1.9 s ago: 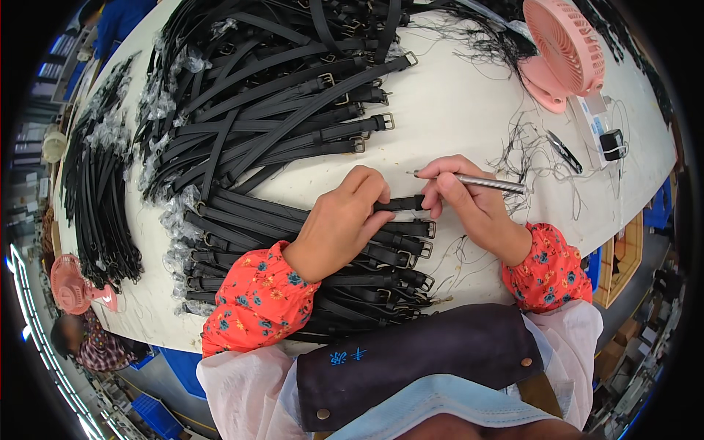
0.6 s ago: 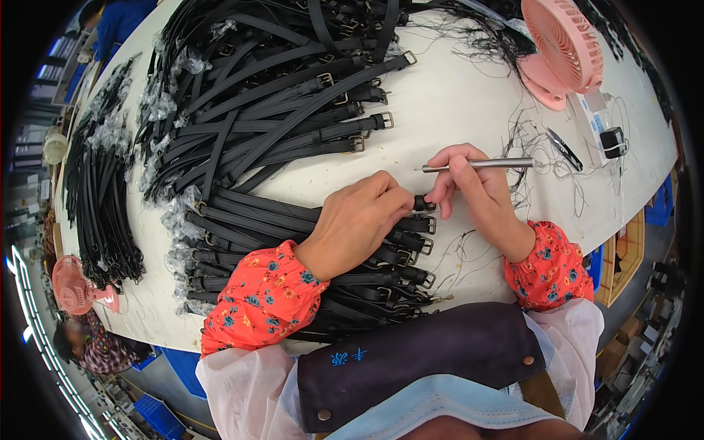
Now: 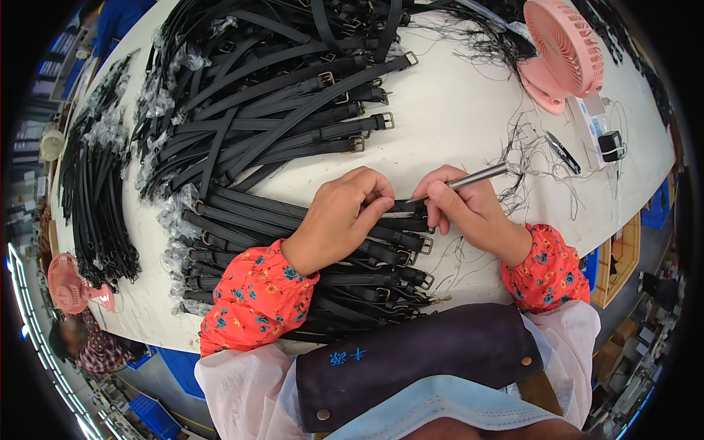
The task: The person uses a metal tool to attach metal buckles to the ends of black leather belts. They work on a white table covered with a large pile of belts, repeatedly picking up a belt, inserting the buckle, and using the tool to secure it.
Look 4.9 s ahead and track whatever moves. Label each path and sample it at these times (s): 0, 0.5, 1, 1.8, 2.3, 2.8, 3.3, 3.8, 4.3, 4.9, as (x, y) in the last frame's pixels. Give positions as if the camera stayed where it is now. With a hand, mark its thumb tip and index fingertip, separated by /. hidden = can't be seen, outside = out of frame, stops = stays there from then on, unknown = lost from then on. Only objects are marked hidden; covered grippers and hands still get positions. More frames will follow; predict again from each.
silver pen-shaped metal tool: (460, 183) (458, 183) (462, 181) (457, 186) (454, 186) (454, 186) (455, 186) (460, 193) (458, 206) (472, 177)
black leather belt with buckle: (306, 213) (307, 213) (306, 213) (306, 214) (306, 215) (306, 214) (307, 214) (288, 222) hidden hidden
black leather belt with buckle: hidden hidden hidden hidden hidden hidden hidden hidden (259, 171) (301, 182)
long black leather belt with buckle: (308, 110) (308, 110) (308, 110) (308, 110) (308, 110) (308, 110) (308, 110) (308, 110) (326, 132) (329, 151)
right hand: (431, 182)/(418, 199) (428, 182)/(415, 198) (432, 181)/(417, 195) (430, 187)/(416, 206) (427, 190)/(415, 208) (427, 190)/(415, 207) (427, 189)/(415, 207) (435, 193)/(412, 186) (431, 204)/(411, 194) (451, 169)/(427, 157)

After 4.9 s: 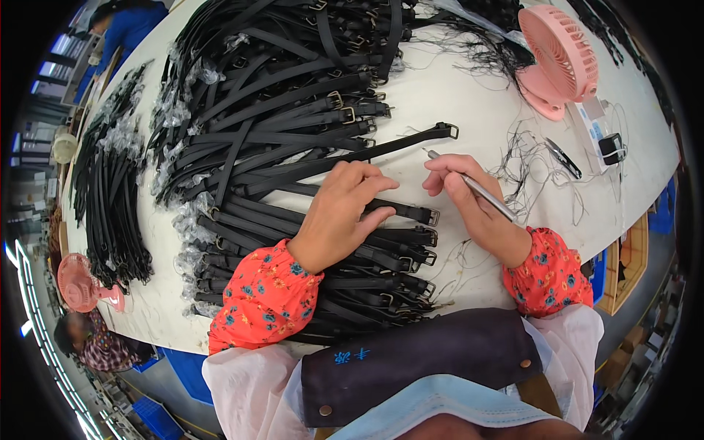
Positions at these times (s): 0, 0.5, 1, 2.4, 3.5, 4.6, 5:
silver pen-shaped metal tool: (471, 185) (490, 160) (490, 158) (453, 204) (456, 202) (459, 189) (452, 191)
black leather belt with buckle: (311, 191) (316, 202) (312, 220) (297, 215) (299, 215) (303, 217) (297, 213)
left hand: (387, 211)/(396, 183) (399, 220)/(406, 195) (401, 210)/(408, 195) (391, 225)/(390, 203) (388, 211)/(392, 197) (386, 229)/(395, 226) (400, 206)/(400, 188)
right hand: (450, 177)/(428, 167) (473, 147)/(446, 145) (477, 147)/(447, 147) (425, 215)/(426, 202) (425, 206)/(424, 193) (433, 187)/(431, 174) (431, 194)/(429, 179)

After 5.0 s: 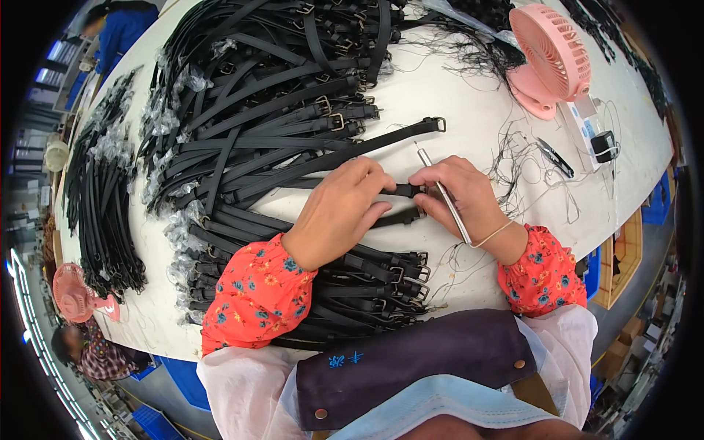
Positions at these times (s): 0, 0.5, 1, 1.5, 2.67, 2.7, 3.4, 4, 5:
silver pen-shaped metal tool: (443, 195) (448, 195) (452, 184) (448, 186) (450, 185) (450, 185) (456, 182) (464, 179) (454, 184)
black leather belt with buckle: (309, 183) (308, 191) (305, 191) (305, 192) (303, 191) (303, 190) (303, 190) (305, 196) (311, 195)
left hand: (391, 211)/(391, 192) (394, 205)/(395, 196) (386, 196)/(381, 194) (387, 196)/(380, 194) (383, 205)/(377, 202) (382, 205)/(377, 202) (375, 196)/(377, 185) (378, 216)/(379, 208) (388, 206)/(385, 200)
right hand: (421, 198)/(420, 183) (421, 197)/(419, 176) (426, 186)/(412, 200) (420, 191)/(407, 200) (421, 189)/(406, 196) (421, 189)/(407, 196) (429, 181)/(412, 188) (441, 176)/(419, 178) (427, 186)/(413, 204)

